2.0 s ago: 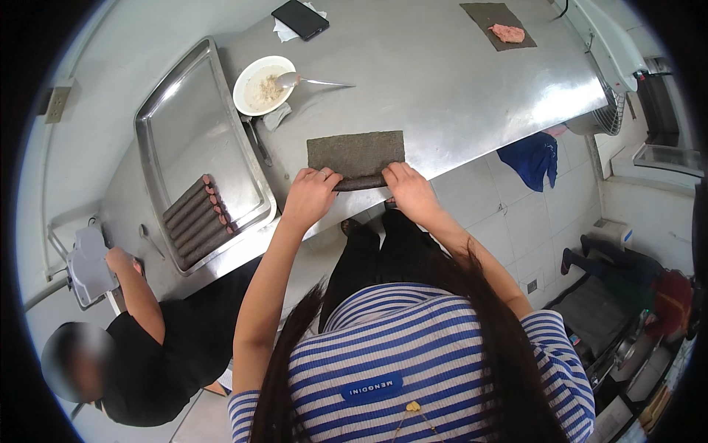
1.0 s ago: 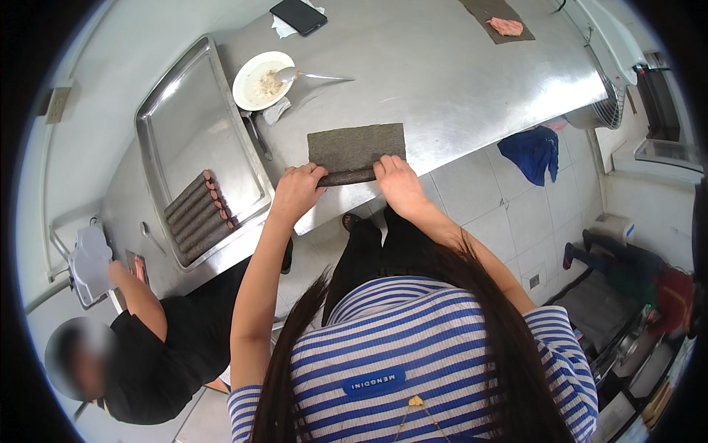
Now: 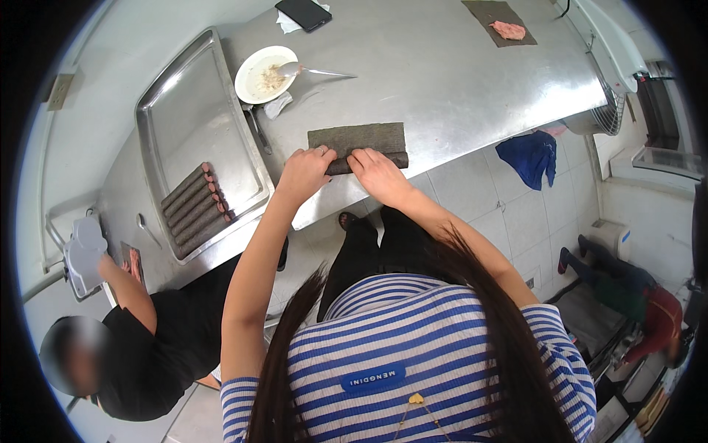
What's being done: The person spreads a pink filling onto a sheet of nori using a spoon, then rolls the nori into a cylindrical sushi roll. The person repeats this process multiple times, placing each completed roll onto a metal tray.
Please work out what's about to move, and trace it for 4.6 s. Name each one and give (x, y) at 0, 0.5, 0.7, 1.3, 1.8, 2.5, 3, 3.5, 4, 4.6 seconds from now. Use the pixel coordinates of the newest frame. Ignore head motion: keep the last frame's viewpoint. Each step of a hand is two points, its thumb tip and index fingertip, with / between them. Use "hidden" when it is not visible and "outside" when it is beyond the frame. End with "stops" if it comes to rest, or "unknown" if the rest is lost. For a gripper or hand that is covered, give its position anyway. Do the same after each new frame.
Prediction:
right hand: (362, 174)/(354, 159) (401, 173)/(396, 161) (368, 174)/(362, 162) (379, 169)/(375, 160) (384, 173)/(378, 157) (380, 167)/(374, 155) (369, 172)/(360, 157) (357, 168)/(351, 155) (392, 164)/(386, 150) (369, 160)/(360, 145)

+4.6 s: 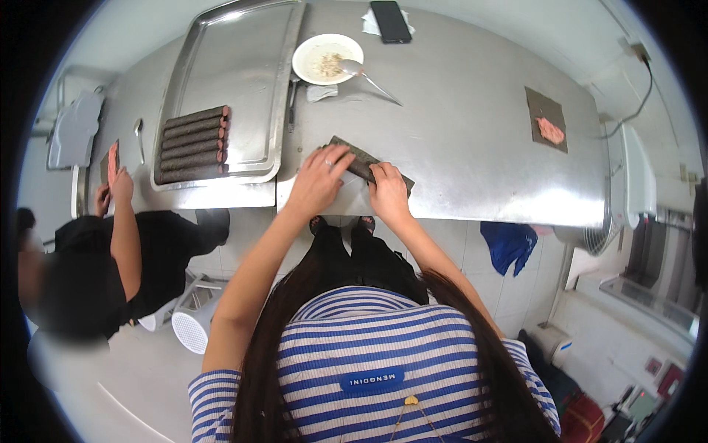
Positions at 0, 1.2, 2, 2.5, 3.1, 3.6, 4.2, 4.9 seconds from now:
left hand: (339, 182)/(353, 156) (354, 186)/(359, 160) stops
right hand: (373, 183)/(372, 166) (356, 143)/(345, 133) (379, 161)/(366, 148) (335, 87)/(328, 74) (380, 136)/(368, 117) (366, 132)/(351, 114) (419, 200)/(402, 179) (339, 116)/(326, 101)

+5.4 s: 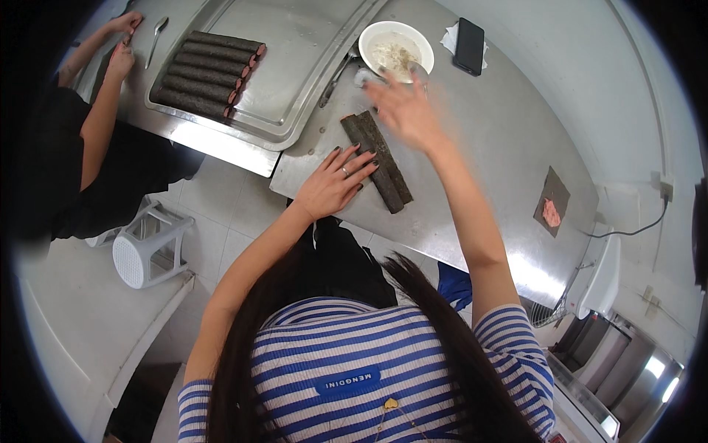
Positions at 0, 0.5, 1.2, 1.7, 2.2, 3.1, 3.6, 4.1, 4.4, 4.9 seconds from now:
nori sheet roll with pink filling: (377, 161) (377, 160) (375, 153) (376, 164) (377, 173) (382, 176) (368, 182) (372, 182) (364, 183) (367, 187)
left hand: (357, 187)/(375, 164) (354, 185)/(374, 163) (351, 182)/(372, 162) (345, 160)/(366, 148) (349, 158)/(362, 153) (357, 155)/(366, 151) (343, 173)/(355, 162) (343, 174)/(357, 166) (333, 175)/(345, 164) (369, 199)/(384, 187)
right hand: (379, 108)/(374, 86) (421, 234)/(411, 210) (383, 190)/(390, 167) (376, 188)/(383, 168) (386, 207)/(397, 193) (383, 195)/(394, 182) (389, 207)/(397, 188) (374, 198)/(379, 178) (387, 206)/(391, 189) (394, 208)/(400, 191)

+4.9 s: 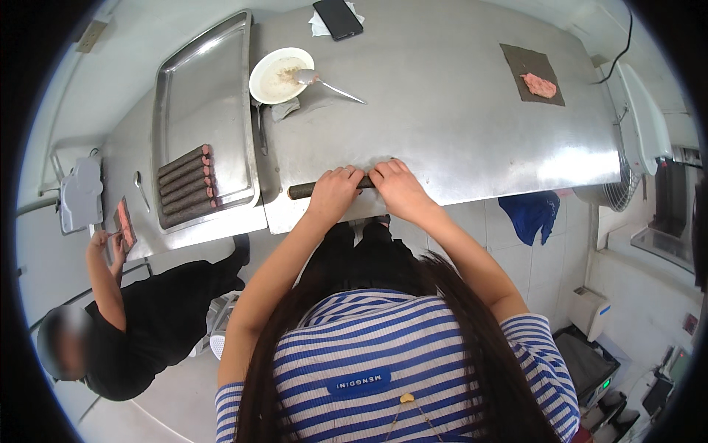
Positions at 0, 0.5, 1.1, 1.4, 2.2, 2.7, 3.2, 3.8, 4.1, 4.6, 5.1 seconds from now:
nori sheet roll with pink filling: (346, 184) (341, 183) (338, 184) (339, 184) (343, 183) (357, 177) (357, 175) (358, 174) (358, 174) (353, 179) (334, 185)
metal spoon: (329, 86) (340, 82) (420, 173) (405, 168) (344, 132) (281, 183) (268, 189) (270, 181) (279, 179) (270, 141) (326, 82)
left hand: (357, 192)/(361, 174) (356, 192)/(358, 176) (369, 186)/(370, 172) (372, 187)/(372, 172) (375, 188)/(376, 169) (371, 184)/(364, 171) (364, 178)/(364, 170) (368, 179)/(365, 169) (370, 182)/(364, 169) (363, 189)/(358, 169) (308, 202)/(302, 178)
right hand: (381, 185)/(374, 168) (348, 92)/(339, 87) (432, 174)/(431, 174) (417, 158)/(417, 156) (371, 113)/(354, 120) (292, 157)/(294, 158) (273, 162)/(277, 156) (273, 153)/(278, 150) (287, 150)/(291, 150) (293, 114)/(286, 119) (343, 82)/(336, 72)

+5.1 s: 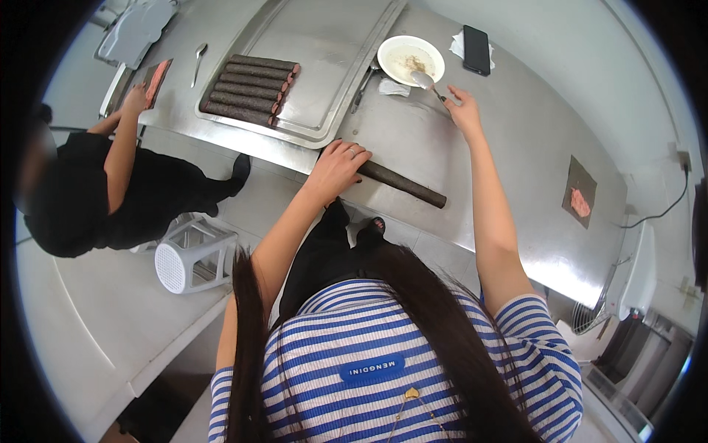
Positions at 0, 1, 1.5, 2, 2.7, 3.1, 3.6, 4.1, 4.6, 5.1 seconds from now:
nori sheet roll with pink filling: (389, 178) (387, 184) (384, 210) (366, 202) (272, 48) (263, 53) (260, 56) (265, 56) (272, 59) (271, 53)
left hand: (356, 178)/(367, 155) (349, 181)/(354, 164) (351, 210)/(353, 212) (349, 212)/(350, 195) (266, 61)/(276, 57) (258, 62)/(268, 58) (251, 59)/(268, 59) (256, 56)/(268, 60) (256, 57)/(267, 60) (269, 53)/(286, 46)
right hand: (444, 102)/(444, 90) (393, 194)/(390, 180) (389, 216)/(377, 205) (393, 208)/(387, 193) (305, 63)/(307, 54) (288, 65)/(290, 58) (290, 66)/(287, 62) (293, 62)/(288, 60) (309, 68)/(304, 65) (403, 98)/(400, 87)

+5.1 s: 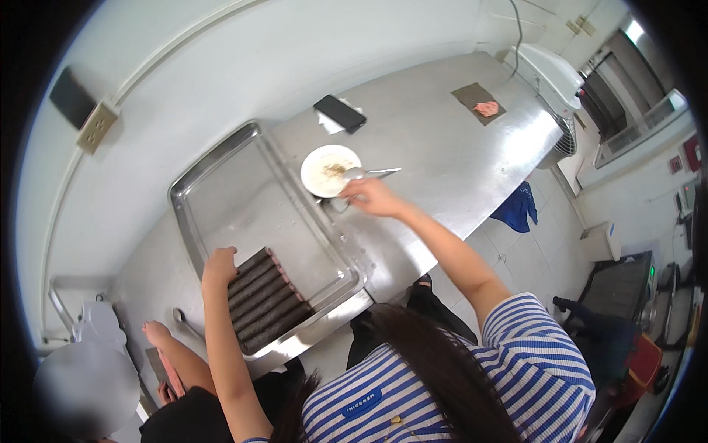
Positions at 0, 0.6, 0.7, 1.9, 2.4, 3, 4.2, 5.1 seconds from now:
metal spoon: (372, 172) (372, 172) (372, 172) (352, 168) (425, 215) (408, 209) (443, 234) (457, 225)
flat nori sheet with pink filling: (479, 103) (479, 104) (478, 106) (427, 226) stops
left hand: (234, 269)/(237, 252) (429, 263)/(425, 249) (442, 261)/(440, 244) (433, 229)/(401, 222) (408, 263)/(380, 239) (412, 260)/(384, 239) (403, 260)/(375, 236) (422, 259)/(388, 241)
right hand: (354, 199)/(343, 195) (488, 132)/(487, 130) (484, 131)/(483, 129) (361, 172)/(357, 172) (432, 206)/(424, 209) (415, 204)/(412, 203) (445, 234)/(445, 232) (466, 224)/(453, 220)

